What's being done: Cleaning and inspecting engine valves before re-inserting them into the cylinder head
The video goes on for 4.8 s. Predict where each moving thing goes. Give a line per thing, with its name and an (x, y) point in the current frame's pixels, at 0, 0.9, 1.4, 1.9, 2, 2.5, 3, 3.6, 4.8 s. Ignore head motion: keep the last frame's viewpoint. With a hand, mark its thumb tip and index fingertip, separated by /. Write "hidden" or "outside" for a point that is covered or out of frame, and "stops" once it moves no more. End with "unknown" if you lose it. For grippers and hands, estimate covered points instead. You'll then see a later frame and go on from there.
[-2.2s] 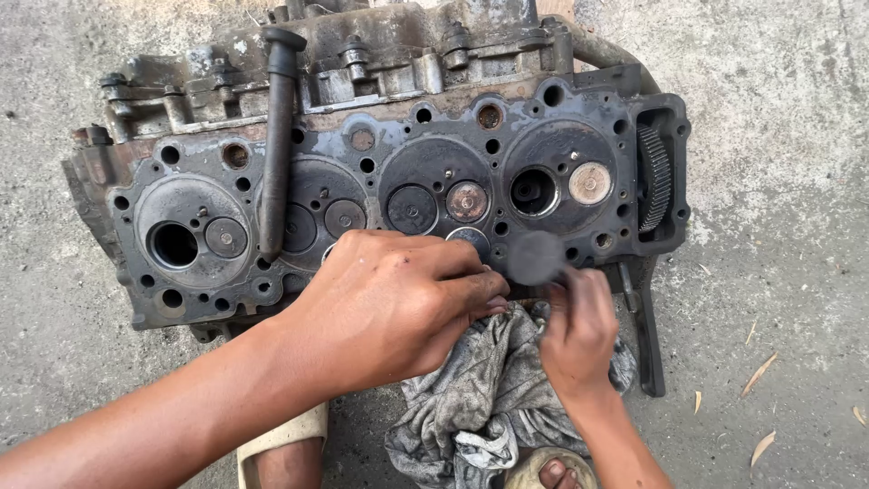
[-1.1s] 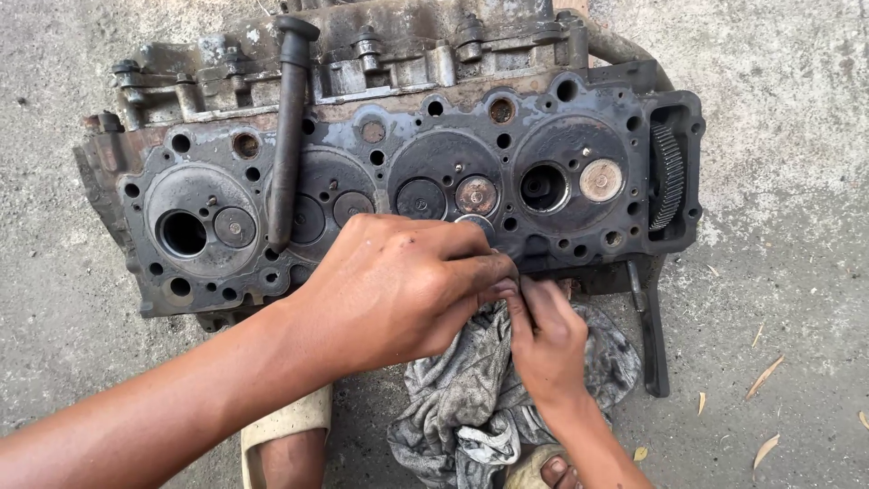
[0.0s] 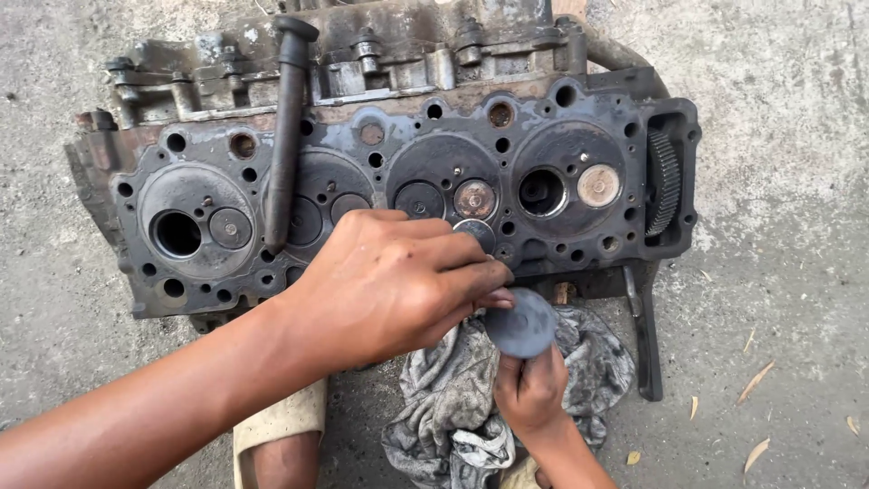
dark engine valve: (521, 325) (497, 330) (491, 339) (484, 347) (482, 349) hidden hidden hidden (477, 319)
left hand: (493, 295)/(488, 274) (496, 293)/(485, 269) (499, 292)/(488, 268) (509, 291)/(489, 276) (508, 291)/(492, 277) (502, 291)/(501, 278) (511, 293)/(495, 271) (511, 295)/(490, 267) (513, 287)/(496, 261)
right hand: (507, 335)/(508, 313) (490, 338)/(491, 315) (484, 320)/(482, 309) (465, 333)/(465, 320) (465, 339)/(468, 335) (467, 328)/(464, 313) (470, 322)/(467, 311) (465, 330)/(464, 322) (468, 323)/(471, 308)

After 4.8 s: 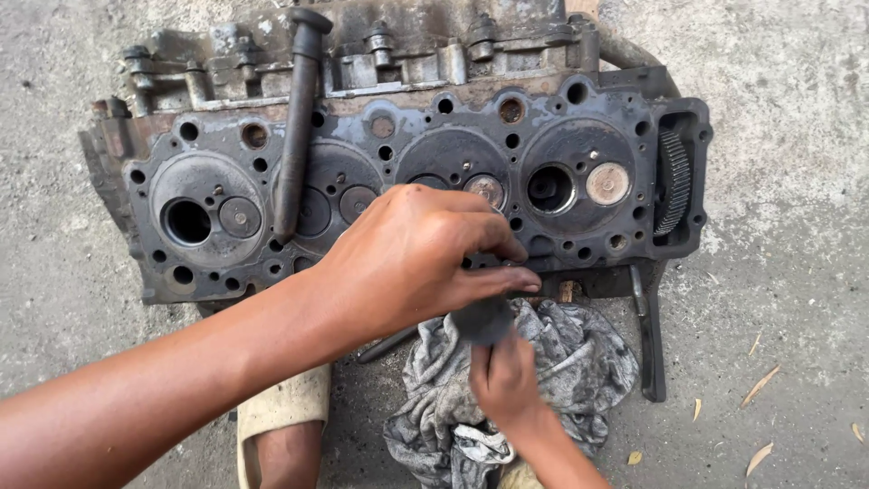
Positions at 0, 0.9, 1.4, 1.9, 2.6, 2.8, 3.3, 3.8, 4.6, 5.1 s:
dark engine valve: (483, 318) hidden hidden (575, 319) (581, 293) (572, 295) (551, 299) (531, 303) hidden hidden
left hand: (522, 284)/(505, 259) (523, 289)/(488, 278) (496, 265)/(482, 283) (510, 266)/(499, 272) (506, 268)/(497, 275) (502, 266)/(498, 268) (502, 266)/(498, 269) (504, 264)/(499, 265) (505, 255)/(500, 261) (508, 255)/(500, 261)
right hand: (474, 322)/(477, 307) (469, 337)/(463, 339) (488, 343)/(483, 346) (543, 332)/(534, 321) (551, 305)/(556, 289) (547, 302)/(552, 297) (539, 294)/(543, 283) (517, 312)/(521, 298) (512, 307)/(515, 292) (514, 306)/(516, 292)

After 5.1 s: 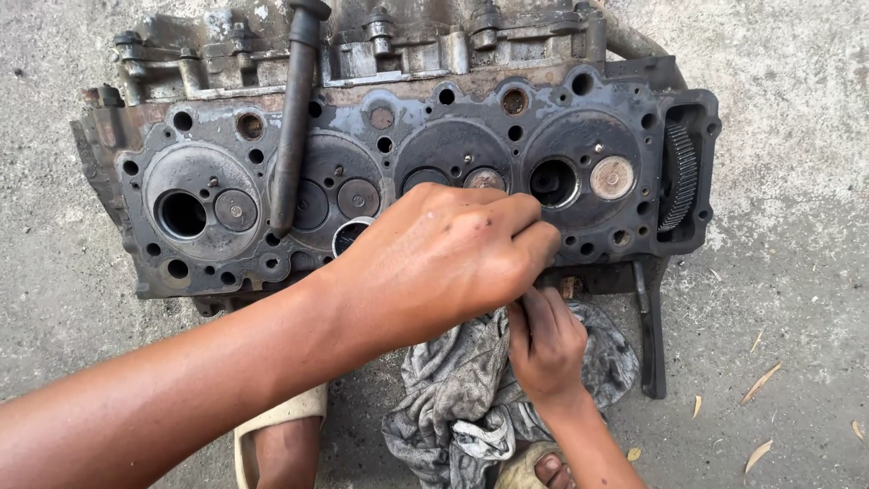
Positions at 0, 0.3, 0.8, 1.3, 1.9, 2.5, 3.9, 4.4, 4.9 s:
dark engine valve: hidden (515, 327) (502, 343) (499, 350) (495, 359) (573, 277) (514, 335) (185, 328) (161, 222)
steel engine valve: hidden (496, 197) (502, 209) (507, 220) hidden hidden (194, 357) (206, 352) (191, 364)
left hand: (512, 245)/(504, 251) (497, 261)/(528, 242) (501, 251)/(498, 257) (518, 281)/(513, 281) (522, 253)/(512, 269) (517, 248)/(513, 253) (17, 273)/(83, 262) (126, 353)/(158, 339) (133, 365)/(161, 346)
right hand: (514, 298)/(517, 284) (493, 314)/(495, 300) (479, 334)/(479, 321) (518, 325)/(518, 314) (474, 347)/(474, 350) (543, 312)/(545, 305) (488, 364)/(485, 351) (235, 323)/(216, 310) (217, 220)/(193, 220)

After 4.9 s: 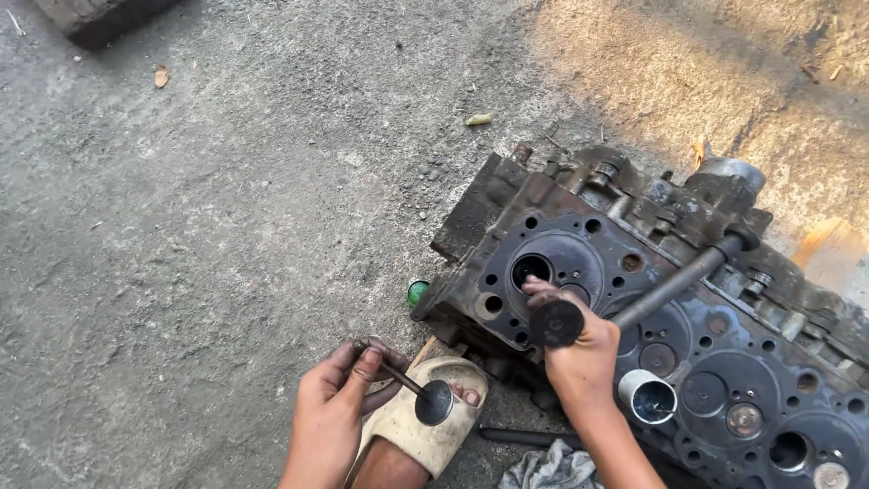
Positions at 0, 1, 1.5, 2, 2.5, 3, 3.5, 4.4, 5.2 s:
dark engine valve: (555, 322) (552, 296) (527, 277) (515, 288) stops
steel engine valve: (417, 390) (414, 398) (424, 392) outside (673, 481) outside outside (574, 474) (576, 461)
dirty grey rag: (550, 471) (550, 471) (550, 471) (550, 471) outside outside outside outside outside
left hand: (373, 358)/(390, 354) (363, 358)/(384, 365) (366, 349)/(387, 356) (533, 422)/(544, 429) (658, 459)/(667, 459) outside (594, 459)/(604, 460) (544, 447)/(552, 445) (541, 432)/(549, 427)
right hand: (538, 320)/(527, 310) (541, 322)/(581, 283) (501, 322)/(524, 277) outside/(560, 481) outside outside outside (710, 465)/(711, 449) (733, 477)/(715, 450)

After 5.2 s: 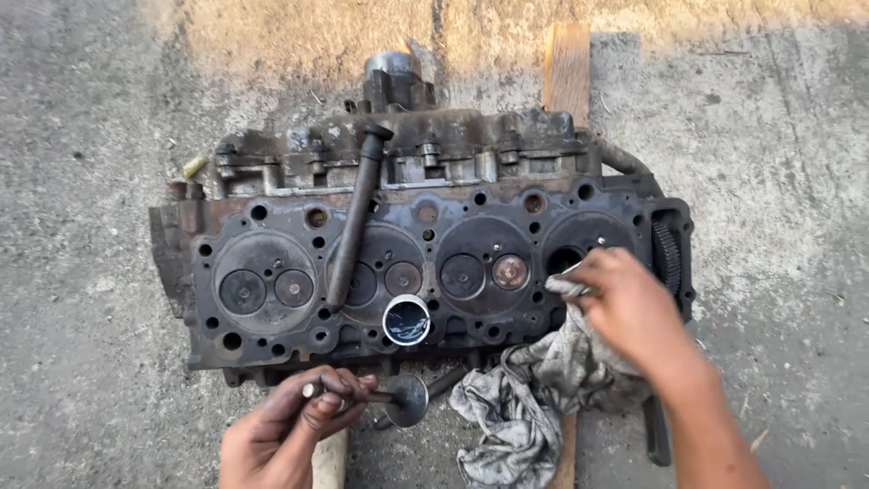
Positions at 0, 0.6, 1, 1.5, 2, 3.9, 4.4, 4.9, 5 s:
steel engine valve: (387, 398) (394, 394) (404, 385) (420, 389) (392, 428) outside outside outside outside
dirty grey rag: (546, 380) (532, 378) (532, 392) (551, 413) (525, 475) stops
left hand: (329, 400)/(343, 388) (340, 392)/(353, 382) (355, 377)/(371, 370) (368, 378)/(384, 372) (350, 404)/(367, 385) outside unknown
right hand: (589, 293)/(569, 278) (574, 254)/(578, 248) (561, 288)/(563, 272) (590, 367)/(601, 345) (474, 396)/(470, 378) unknown

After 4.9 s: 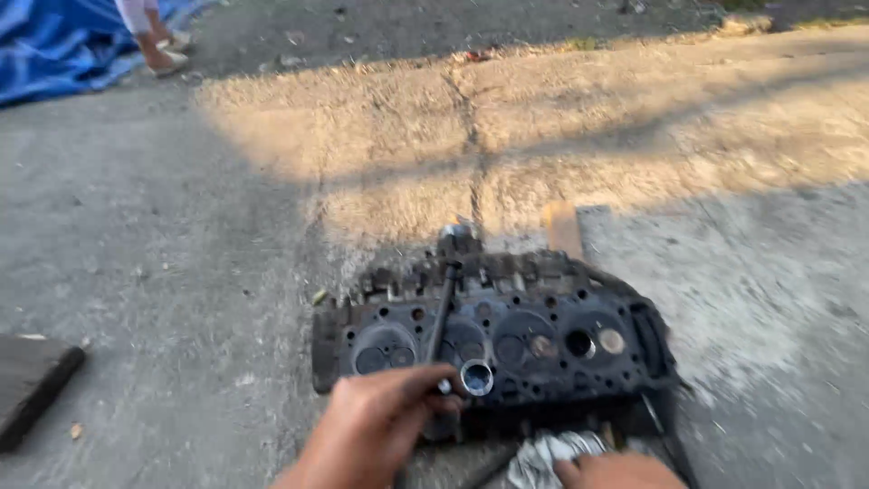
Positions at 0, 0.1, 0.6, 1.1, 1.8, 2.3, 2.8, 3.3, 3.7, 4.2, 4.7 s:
steel engine valve: (444, 397) (431, 421) (417, 476) (434, 355) (387, 381) (418, 378) (400, 371) (393, 370) (403, 369) (404, 371) (399, 390)
thin applicator stick: hidden hidden hidden hidden hidden hidden hidden hidden hidden (482, 354) (498, 365)
left hand: (435, 408)/(453, 380) (423, 415)/(444, 383) (419, 441)/(432, 400) (437, 335)/(454, 308) (390, 359)/(405, 329) (410, 363)/(422, 331) (395, 359)/(415, 330) (385, 360)/(405, 323) (394, 356)/(409, 325) (395, 355)/(415, 325) (404, 355)/(415, 337)
right hand: (579, 487)/(570, 472) outside/(577, 475) outside (502, 349)/(506, 333) (588, 261)/(584, 252) (523, 332)/(518, 314) (498, 352)/(500, 347) (499, 353)/(503, 353) (492, 351)/(496, 351) (491, 351)/(502, 351) (512, 364)/(513, 370)

